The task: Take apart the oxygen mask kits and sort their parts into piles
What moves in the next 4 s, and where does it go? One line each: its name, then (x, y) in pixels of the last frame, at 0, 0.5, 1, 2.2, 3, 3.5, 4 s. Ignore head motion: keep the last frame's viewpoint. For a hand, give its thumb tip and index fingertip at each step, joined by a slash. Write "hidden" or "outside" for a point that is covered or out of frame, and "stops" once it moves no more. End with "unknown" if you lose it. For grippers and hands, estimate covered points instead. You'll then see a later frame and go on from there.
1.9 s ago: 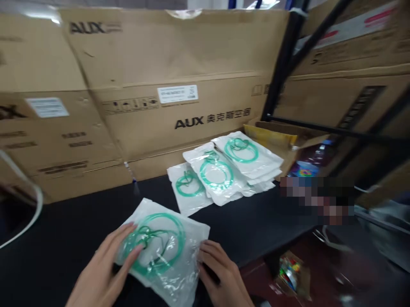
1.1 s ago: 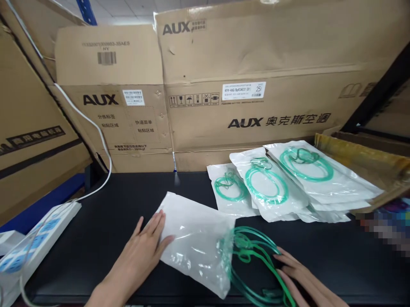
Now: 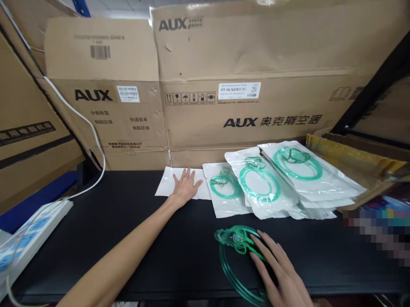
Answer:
coiled green tubing: (247, 267) (212, 263) (207, 265) (208, 268) (213, 264) (223, 278) (243, 277)
clear green oxygen mask: (232, 237) (195, 239) (196, 246) (183, 255) (164, 246) (151, 240) (151, 240)
green elastic strap: (243, 241) (206, 243) (201, 254) (203, 271) (187, 252) (180, 255) (180, 255)
left hand: (202, 182)/(198, 173) (199, 235)/(200, 231) (202, 230)/(203, 245) (184, 256)/(189, 255) (186, 219)/(186, 216) (226, 245)/(227, 243) (233, 243)/(223, 249)
right hand: (260, 262)/(252, 235) (220, 241)/(213, 235) (214, 244)/(205, 235) (209, 247)/(202, 258) unknown

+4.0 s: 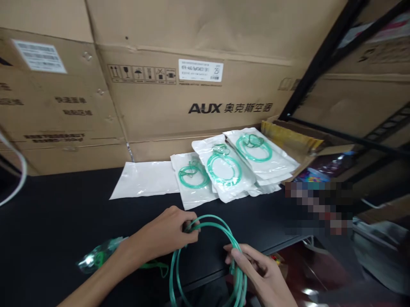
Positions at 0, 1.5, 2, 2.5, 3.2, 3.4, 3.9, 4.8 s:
coiled green tubing: (208, 264) hidden (56, 176) (74, 181) (89, 186) stops
clear green oxygen mask: (99, 255) (99, 255) (99, 255) (99, 255) (119, 242) (151, 223) (161, 227) (177, 229)
green elastic strap: (151, 267) (151, 267) (151, 267) (151, 267) (120, 259) (158, 253) (156, 274) (169, 239)
small metal nose clip: (88, 259) (88, 259) (88, 259) (88, 259) (137, 223) (148, 214) (160, 220) hidden
right hand: (231, 244)/(224, 254) (368, 225)/(347, 221) unknown

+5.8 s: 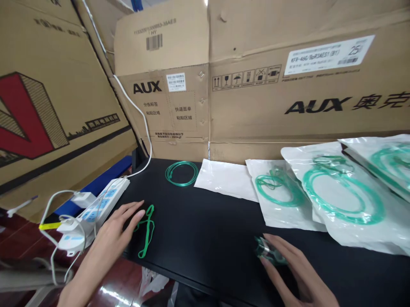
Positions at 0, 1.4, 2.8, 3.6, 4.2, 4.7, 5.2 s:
clear green oxygen mask: (269, 251) (256, 266) (261, 269) (253, 272) (248, 250) (208, 199) (211, 202)
green elastic strap: (147, 230) (141, 221) stops
small metal nose clip: hidden (243, 261) (254, 262) (242, 267) (207, 259) (201, 253) hidden
left hand: (147, 216)/(147, 204) (240, 261)/(248, 259) (248, 267)/(251, 273) (239, 277)/(246, 257) (204, 261)/(208, 256) (198, 256)/(208, 244) (220, 257)/(228, 254)
right hand: (264, 262)/(261, 239) (252, 268)/(246, 246) (254, 259)/(243, 246) (253, 282)/(245, 254) (252, 258)/(246, 238) (210, 204)/(205, 190) (324, 255)/(315, 230)

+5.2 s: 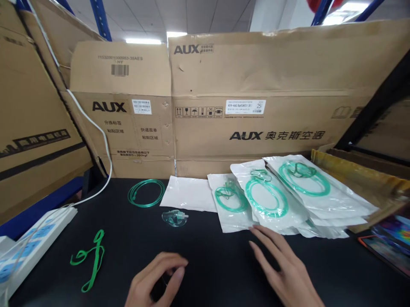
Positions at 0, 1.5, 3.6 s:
white plastic pouch: (231, 202) (212, 199) (209, 214)
coiled green tubing: (231, 200) (210, 193) (207, 207)
clear green oxygen mask: (229, 188) (212, 179) (203, 184)
green elastic strap: (224, 193) (203, 184) (196, 194)
left hand: (181, 272)/(188, 267) (199, 181)/(198, 188) (192, 210)/(189, 205)
right hand: (255, 245)/(249, 226) (256, 227)/(252, 216) (262, 274)/(253, 263)

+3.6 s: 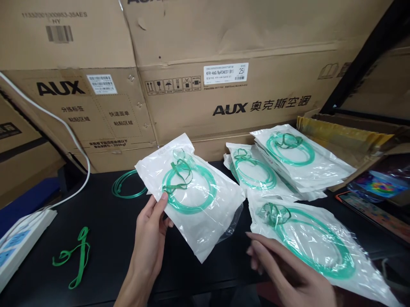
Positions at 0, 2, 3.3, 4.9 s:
white plastic pouch: (190, 194) (182, 178) stops
coiled green tubing: (190, 188) hidden (211, 253) (156, 170)
clear green oxygen mask: (181, 164) hidden (170, 226) (181, 219)
green elastic strap: (177, 177) hidden (176, 246) (171, 236)
left hand: (173, 193)/(172, 188) (176, 180)/(177, 176) (181, 217)/(181, 219) (174, 170)/(184, 175)

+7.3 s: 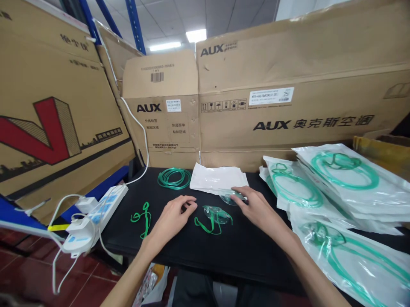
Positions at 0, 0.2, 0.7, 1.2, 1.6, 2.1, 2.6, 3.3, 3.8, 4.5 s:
clear green oxygen mask: (232, 198) (209, 194) (185, 197) stops
clear green oxygen mask: (217, 215) (217, 215) (217, 215) (241, 211) (261, 219) (256, 225) (256, 229) (259, 229) (247, 231) (231, 234)
green elastic strap: (208, 225) (208, 225) (213, 230) (236, 226) (237, 221) (244, 221) (241, 232) (240, 243) (176, 213) (149, 207)
left hand: (196, 206)/(198, 203) (209, 216)/(209, 204) (207, 205)/(212, 207) (234, 222)/(236, 215) (227, 228)/(229, 231) (239, 231)/(243, 232) (242, 226)/(245, 228) (246, 228)/(248, 231) (177, 193)/(174, 199) (178, 219)/(180, 219)
right hand: (231, 194)/(228, 189) (208, 192)/(208, 186) (208, 193)/(207, 187) (239, 211)/(240, 209) (254, 213)/(257, 211) (251, 217)/(255, 216) (251, 225)/(252, 219) (251, 230)/(254, 221) unknown

